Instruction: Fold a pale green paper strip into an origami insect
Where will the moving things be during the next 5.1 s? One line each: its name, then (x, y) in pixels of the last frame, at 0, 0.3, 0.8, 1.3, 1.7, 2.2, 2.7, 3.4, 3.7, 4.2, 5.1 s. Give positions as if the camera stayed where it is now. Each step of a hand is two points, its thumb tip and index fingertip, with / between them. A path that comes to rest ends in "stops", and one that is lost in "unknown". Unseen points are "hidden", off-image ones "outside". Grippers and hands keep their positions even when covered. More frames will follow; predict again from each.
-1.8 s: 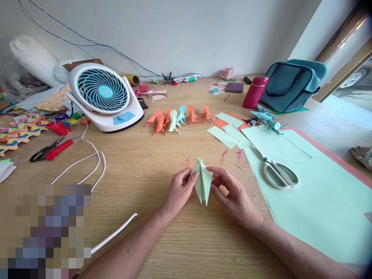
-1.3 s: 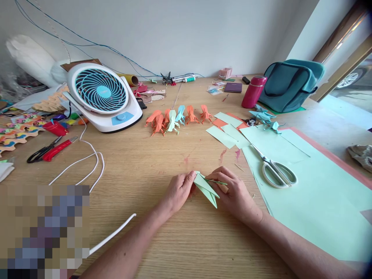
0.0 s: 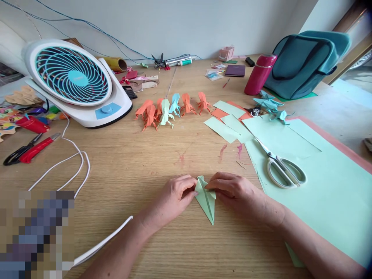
left hand: (197, 192)/(201, 195) (195, 192)/(197, 190) (195, 192)/(197, 195) (200, 198)/(208, 190) (200, 199)/(207, 194) (201, 199)/(206, 196) (200, 201)/(209, 198) (198, 208)/(207, 200) (199, 208)/(206, 200) (199, 209)/(208, 196) (205, 208)/(213, 191)
right hand: (216, 190)/(205, 194) (214, 190)/(221, 199) (217, 188)/(214, 188) (219, 193)/(212, 197) (215, 190)/(215, 194) (216, 187)/(212, 184) (213, 186)/(213, 189) (216, 183)/(210, 187) (226, 192)/(211, 189) (224, 199)/(207, 192) (222, 200)/(215, 202)

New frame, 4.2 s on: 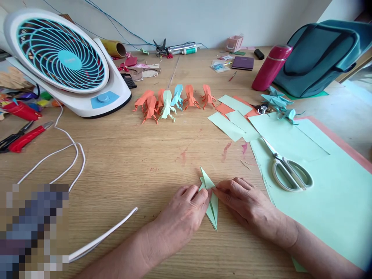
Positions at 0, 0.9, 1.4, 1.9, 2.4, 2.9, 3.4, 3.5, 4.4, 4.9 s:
left hand: (200, 209)/(209, 195) (206, 209)/(215, 191) (203, 206)/(213, 193) (204, 204)/(215, 193) (200, 197)/(210, 195) (202, 192)/(208, 196) (199, 187)/(198, 191) (200, 187)/(201, 192) (196, 210)/(207, 194) (202, 219)/(207, 192)
right hand: (226, 200)/(209, 192) (225, 201)/(217, 202) (219, 196)/(210, 188) (211, 182)/(207, 176) (221, 198)/(213, 198) (221, 200)/(213, 201) (222, 199)/(212, 200) (222, 200)/(212, 200) (222, 204)/(208, 198) (216, 207)/(211, 202)

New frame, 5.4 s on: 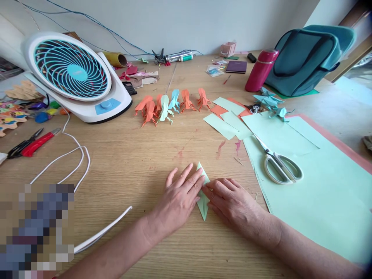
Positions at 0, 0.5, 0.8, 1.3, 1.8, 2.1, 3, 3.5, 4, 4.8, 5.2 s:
left hand: (196, 194)/(205, 179) (200, 166)/(203, 157) (200, 163)/(203, 154) (196, 163)/(201, 158) (196, 163)/(203, 159) (196, 196)/(208, 181) (210, 222)/(207, 183) (211, 227)/(205, 185) (209, 223)/(204, 183) (192, 208)/(194, 185) (195, 209)/(197, 185)
right hand: (210, 201)/(204, 194) (211, 200)/(203, 192) (212, 201)/(202, 192) (213, 200)/(205, 196) (211, 199)/(201, 191) (210, 200)/(201, 193) (213, 195)/(201, 185) (205, 189)/(196, 170) (203, 183)/(197, 165) unknown

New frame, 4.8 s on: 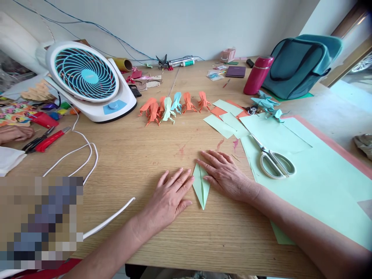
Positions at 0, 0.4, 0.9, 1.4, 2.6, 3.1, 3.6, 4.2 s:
left hand: (192, 199)/(194, 179) (194, 200)/(197, 178) (199, 205)/(203, 181) (193, 195)/(204, 181) (195, 195)/(206, 173) (196, 195)/(207, 174) (197, 193)/(206, 174) (200, 203)/(208, 175)

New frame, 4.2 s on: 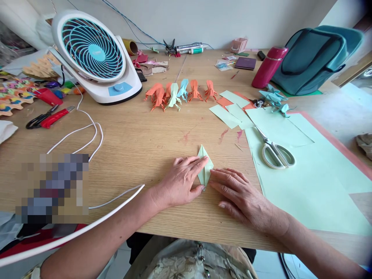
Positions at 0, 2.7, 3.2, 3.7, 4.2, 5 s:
pale green folded origami paper: (205, 167) (198, 171) (199, 163) (203, 158) (203, 148) (199, 150)
left hand: (201, 185)/(210, 159) (199, 178)/(201, 169) (199, 167)/(192, 160) (202, 153)/(198, 152) (204, 142)/(197, 144) (203, 142)/(196, 148)

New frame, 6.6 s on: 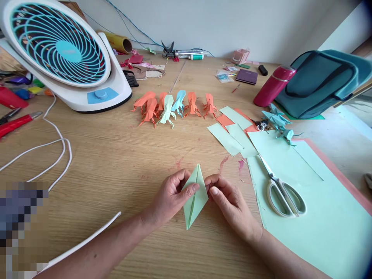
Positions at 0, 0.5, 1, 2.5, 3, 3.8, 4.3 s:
pale green folded origami paper: (195, 196) (197, 193) (196, 193) (199, 209) (196, 203) (199, 196) (199, 194)
left hand: (201, 185)/(191, 191) (199, 184)/(192, 190) (202, 190)/(198, 193) (203, 204)/(197, 202) (203, 198)/(194, 200) (203, 200)/(186, 200) (200, 195)/(185, 198)
right hand: (210, 187)/(204, 191) (199, 193)/(208, 203) (202, 190)/(208, 203) (206, 184)/(214, 200) (200, 191)/(204, 198) (198, 195)/(204, 202) (197, 192)/(206, 201)

